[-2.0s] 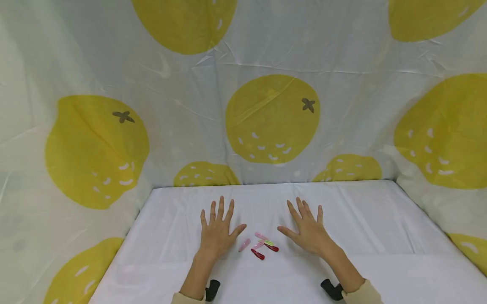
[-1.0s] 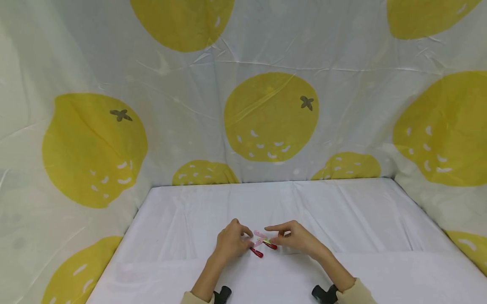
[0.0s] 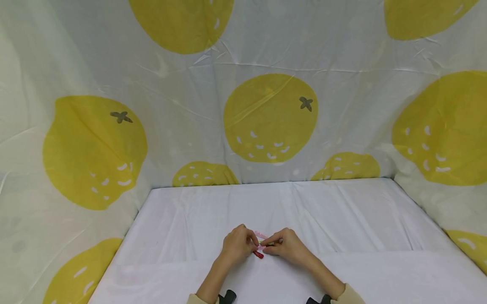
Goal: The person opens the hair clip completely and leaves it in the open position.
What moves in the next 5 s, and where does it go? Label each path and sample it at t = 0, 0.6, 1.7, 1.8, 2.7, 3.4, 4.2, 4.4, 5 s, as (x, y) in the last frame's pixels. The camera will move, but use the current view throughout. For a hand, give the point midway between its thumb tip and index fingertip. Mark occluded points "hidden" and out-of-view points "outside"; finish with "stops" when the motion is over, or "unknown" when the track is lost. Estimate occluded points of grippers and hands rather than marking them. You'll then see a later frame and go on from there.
pink hair clip: (260, 248) (261, 247) (263, 227) (263, 225) (263, 222) (263, 221) (263, 220) (263, 215) (262, 202)
left hand: (251, 249) (251, 249) (253, 228) (253, 227) (252, 225) (253, 223) (252, 224) (253, 219) (252, 203)
right hand: (257, 250) (261, 247) (264, 227) (265, 227) (264, 226) (265, 223) (265, 223) (265, 218) (263, 203)

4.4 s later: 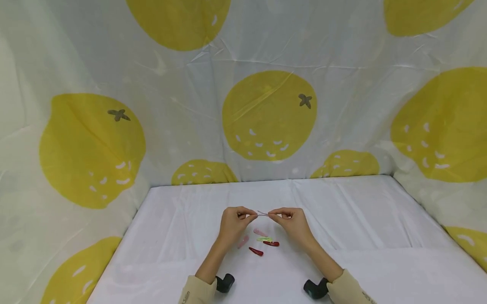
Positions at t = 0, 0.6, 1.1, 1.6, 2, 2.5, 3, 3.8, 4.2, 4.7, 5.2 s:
pink hair clip: (263, 214) (261, 200) (262, 203) stops
left hand: (252, 217) (251, 202) (251, 205) (251, 206) (249, 207) (250, 228) (252, 238) (253, 242) stops
right hand: (264, 217) (262, 201) (263, 204) (263, 204) (265, 202) (269, 223) (266, 235) (264, 242) stops

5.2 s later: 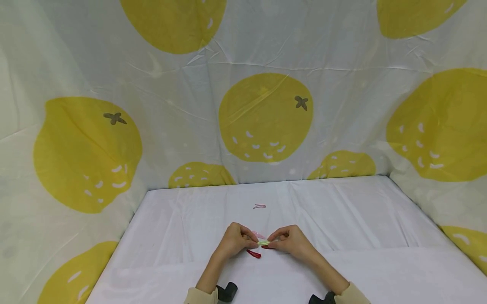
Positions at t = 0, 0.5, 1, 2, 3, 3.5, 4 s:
light green hair clip: (263, 242) (264, 238) (264, 233) (266, 225) (264, 223) (263, 225) (261, 215)
left hand: (252, 245) (253, 240) (253, 233) (255, 227) (254, 226) (253, 227) (251, 216)
right hand: (263, 245) (264, 240) (264, 234) (267, 226) (265, 228) (265, 229) (262, 217)

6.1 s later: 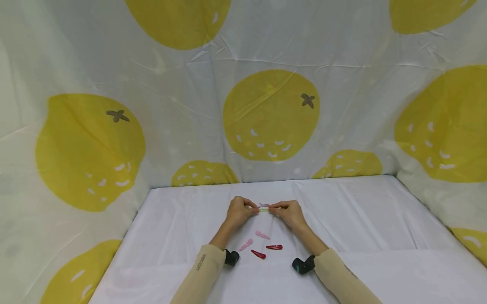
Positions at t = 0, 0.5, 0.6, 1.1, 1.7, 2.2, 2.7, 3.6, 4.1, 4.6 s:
red hair clip: (275, 247) (275, 247) (275, 247) (275, 247) (273, 248) (274, 247) (273, 242) (273, 228) stops
left hand: (253, 211) (257, 220) (258, 226) (261, 244) (262, 250) (264, 250) (263, 239) (261, 230) stops
right hand: (265, 209) (268, 213) (269, 217) (272, 237) (272, 249) (273, 249) (273, 244) (273, 232) stops

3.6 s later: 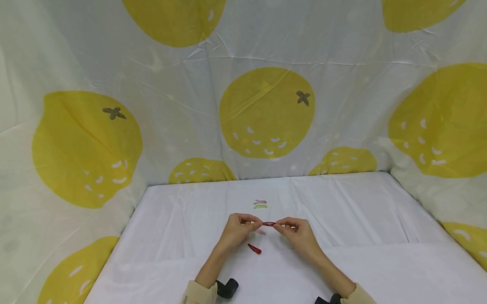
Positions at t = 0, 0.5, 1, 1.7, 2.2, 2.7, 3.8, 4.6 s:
red hair clip: (269, 224) (269, 222) (270, 225) (271, 222) (270, 221) (266, 219) (261, 209) (261, 210)
left hand: (257, 226) (257, 224) (258, 225) (260, 223) (260, 223) (255, 222) (251, 211) (250, 211)
right hand: (269, 227) (270, 226) (268, 227) (269, 226) (270, 225) (266, 223) (261, 211) (261, 211)

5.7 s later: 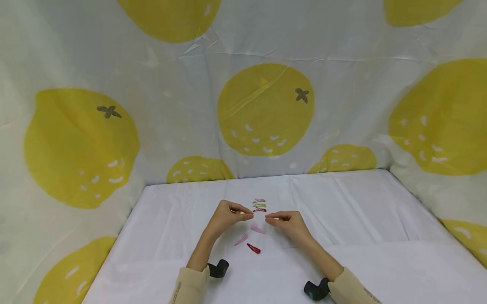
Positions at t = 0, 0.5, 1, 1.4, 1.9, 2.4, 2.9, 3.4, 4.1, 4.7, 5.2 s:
left hand: (247, 216) (247, 228) (248, 231) (248, 232) (250, 234) (253, 235) (255, 230) (255, 224) (249, 218) (251, 219) (253, 225)
right hand: (262, 219) (261, 231) (259, 233) (258, 234) (259, 233) (258, 230) (257, 227) (255, 235) (257, 226) (260, 224) (263, 220)

